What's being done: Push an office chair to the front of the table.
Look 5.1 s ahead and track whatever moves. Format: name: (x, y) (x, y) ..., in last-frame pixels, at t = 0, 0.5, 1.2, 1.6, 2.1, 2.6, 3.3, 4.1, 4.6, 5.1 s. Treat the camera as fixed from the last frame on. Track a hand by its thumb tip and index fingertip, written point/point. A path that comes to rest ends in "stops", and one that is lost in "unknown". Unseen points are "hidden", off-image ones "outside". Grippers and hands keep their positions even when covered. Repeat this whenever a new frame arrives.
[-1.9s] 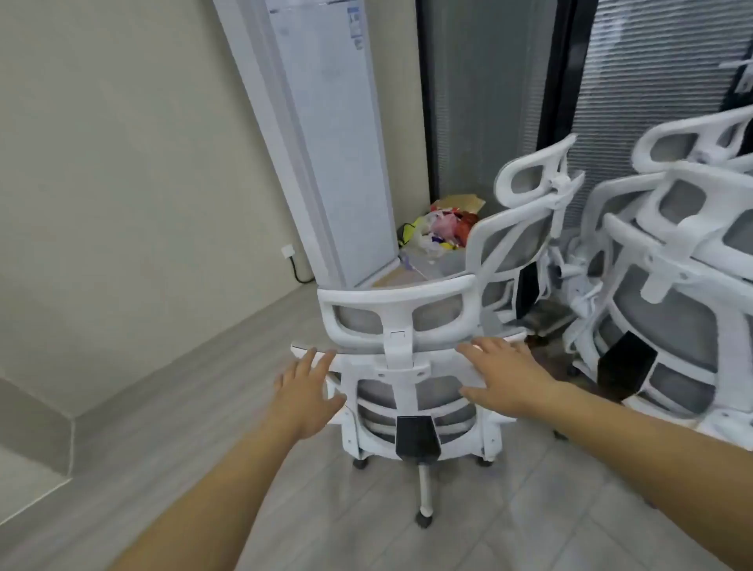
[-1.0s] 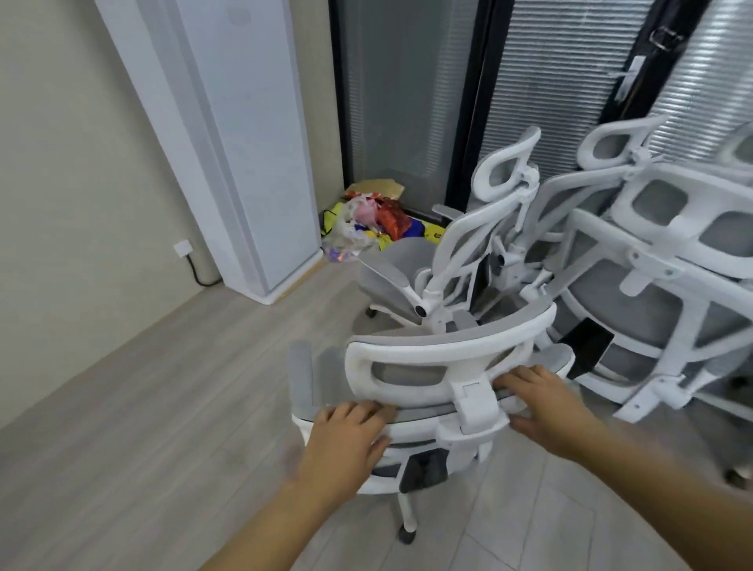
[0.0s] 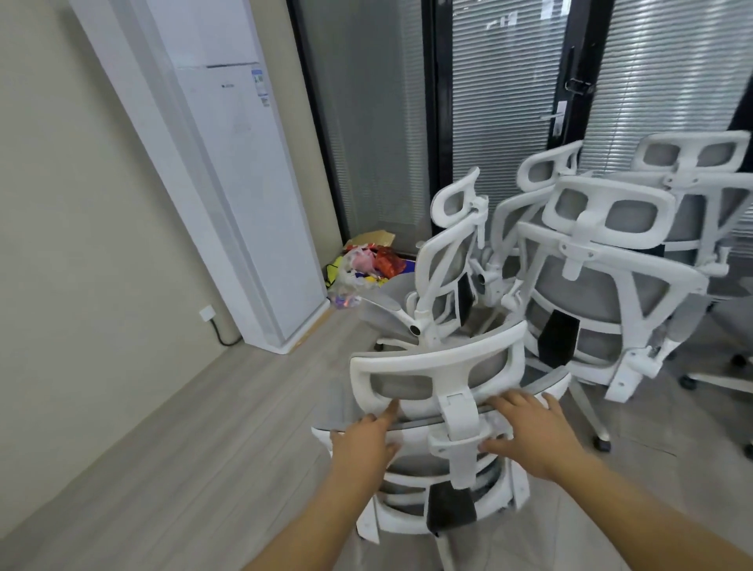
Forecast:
white mesh office chair: (441, 447) (509, 513) outside outside hidden hidden hidden hidden hidden hidden
left hand: (399, 436)/(396, 392) (461, 498)/(464, 440) outside/(680, 565) outside outside unknown
right hand: (476, 437)/(482, 390) (561, 518)/(567, 455) outside outside unknown

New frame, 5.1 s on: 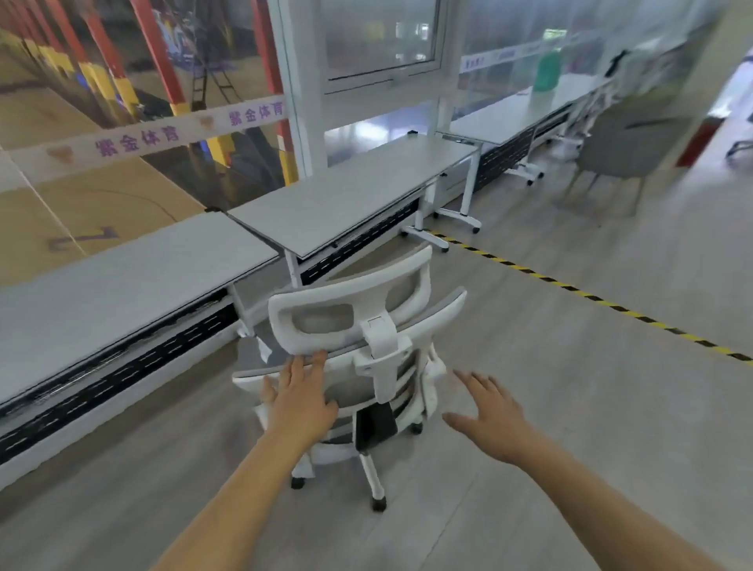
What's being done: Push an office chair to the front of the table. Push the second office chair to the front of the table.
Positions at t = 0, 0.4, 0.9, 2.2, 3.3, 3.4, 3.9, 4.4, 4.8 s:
white mesh office chair: (359, 377) (388, 427) stops
left hand: (334, 397)/(323, 345) (492, 530)/(506, 471) unknown
right hand: (445, 409)/(457, 365) outside unknown

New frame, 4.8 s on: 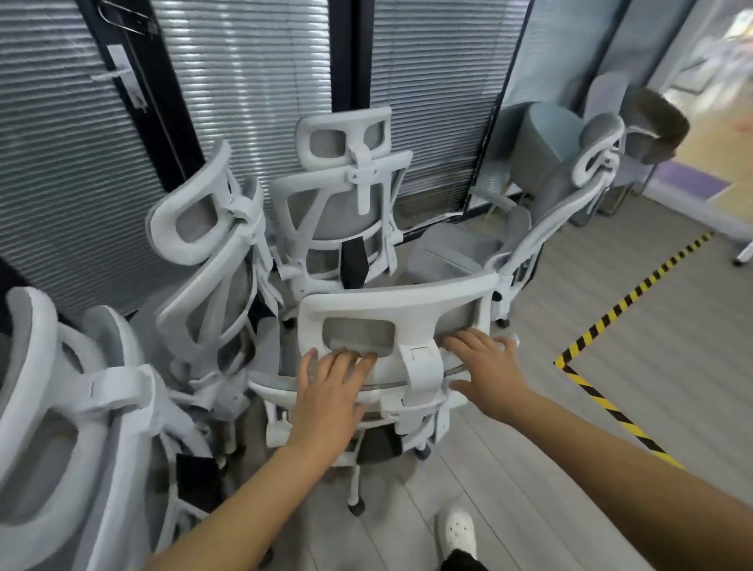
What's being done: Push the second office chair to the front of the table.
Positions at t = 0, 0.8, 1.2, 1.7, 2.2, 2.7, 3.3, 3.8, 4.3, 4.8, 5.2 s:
white mesh office chair: (382, 400) (565, 478) (676, 462) (745, 400) outside outside outside outside outside outside outside
left hand: (365, 413)/(371, 360) (472, 467)/(480, 406) (533, 443)/(545, 389) (629, 408)/(650, 357) (745, 394)/outside outside outside outside outside outside outside
right hand: (447, 379)/(439, 338) (552, 425)/(541, 380) (619, 423)/(610, 378) (715, 404)/(718, 358) outside outside outside outside outside outside outside

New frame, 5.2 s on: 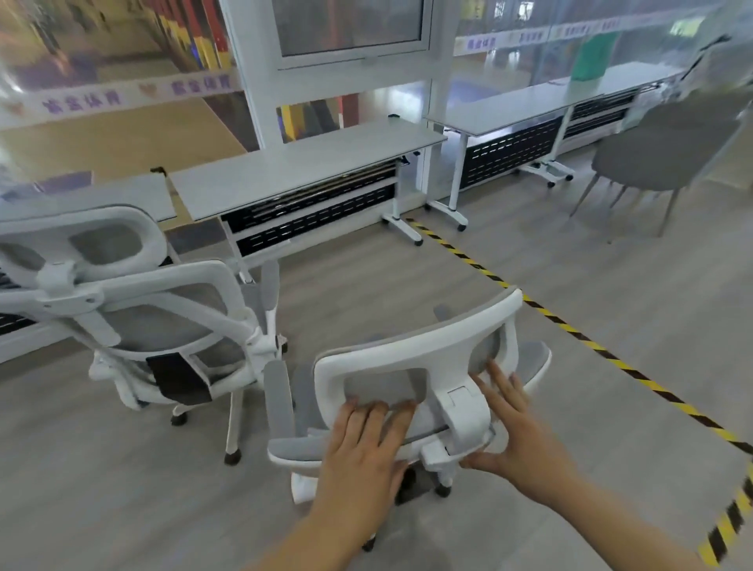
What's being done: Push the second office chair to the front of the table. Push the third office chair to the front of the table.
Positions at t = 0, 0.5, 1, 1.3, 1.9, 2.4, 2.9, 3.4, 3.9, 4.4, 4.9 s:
white mesh office chair: (412, 436) (477, 212) (440, 153) (421, 134) (476, 121) hidden hidden hidden hidden hidden hidden
left hand: (406, 476)/(407, 411) (440, 276)/(440, 237) (419, 183)/(420, 150) (417, 166)/(416, 142) (599, 212)/(611, 193) outside outside unknown
right hand: (459, 463)/(474, 369) (475, 258)/(482, 207) (454, 185)/(457, 159) (465, 183)/(474, 168) (638, 239)/(667, 242) outside unknown

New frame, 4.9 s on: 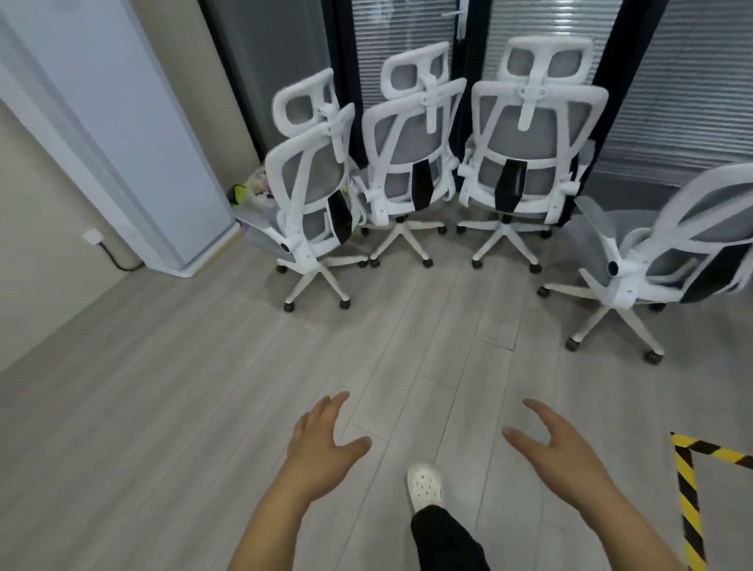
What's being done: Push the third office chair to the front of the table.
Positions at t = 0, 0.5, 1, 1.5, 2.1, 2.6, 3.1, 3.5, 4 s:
white mesh office chair: (315, 186) (315, 186) (315, 186) (327, 186) (329, 198) (322, 200) (313, 207) (312, 216) (311, 230)
left hand: (368, 431)/(343, 384) (317, 241)/(293, 222) (294, 141)/(284, 131) (311, 129)/(304, 112) (317, 133)/(307, 122) (302, 137)/(295, 126) (279, 146)/(271, 135) (276, 152)/(266, 138) (278, 163)/(268, 153)
right hand: (505, 423)/(523, 392) (377, 215)/(388, 207) (350, 131)/(361, 120) (335, 112)/(334, 93) (341, 116)/(333, 101) (332, 120)/(326, 103) (312, 139)/(313, 116) (308, 149)/(313, 124) (310, 161)/(319, 136)

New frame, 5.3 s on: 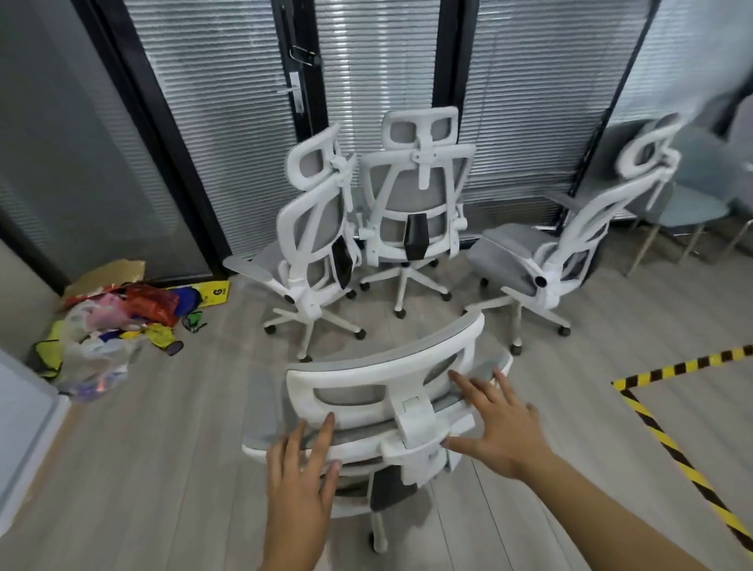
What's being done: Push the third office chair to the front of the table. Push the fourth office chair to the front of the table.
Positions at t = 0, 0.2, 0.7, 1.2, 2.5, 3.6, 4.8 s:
white mesh office chair: (386, 445) (469, 478) outside outside outside outside outside
left hand: (339, 459)/(334, 415) (412, 481)/(406, 426) (655, 527)/(604, 481) outside outside outside outside
right hand: (443, 437)/(457, 368) (513, 469)/(529, 395) outside outside outside outside outside

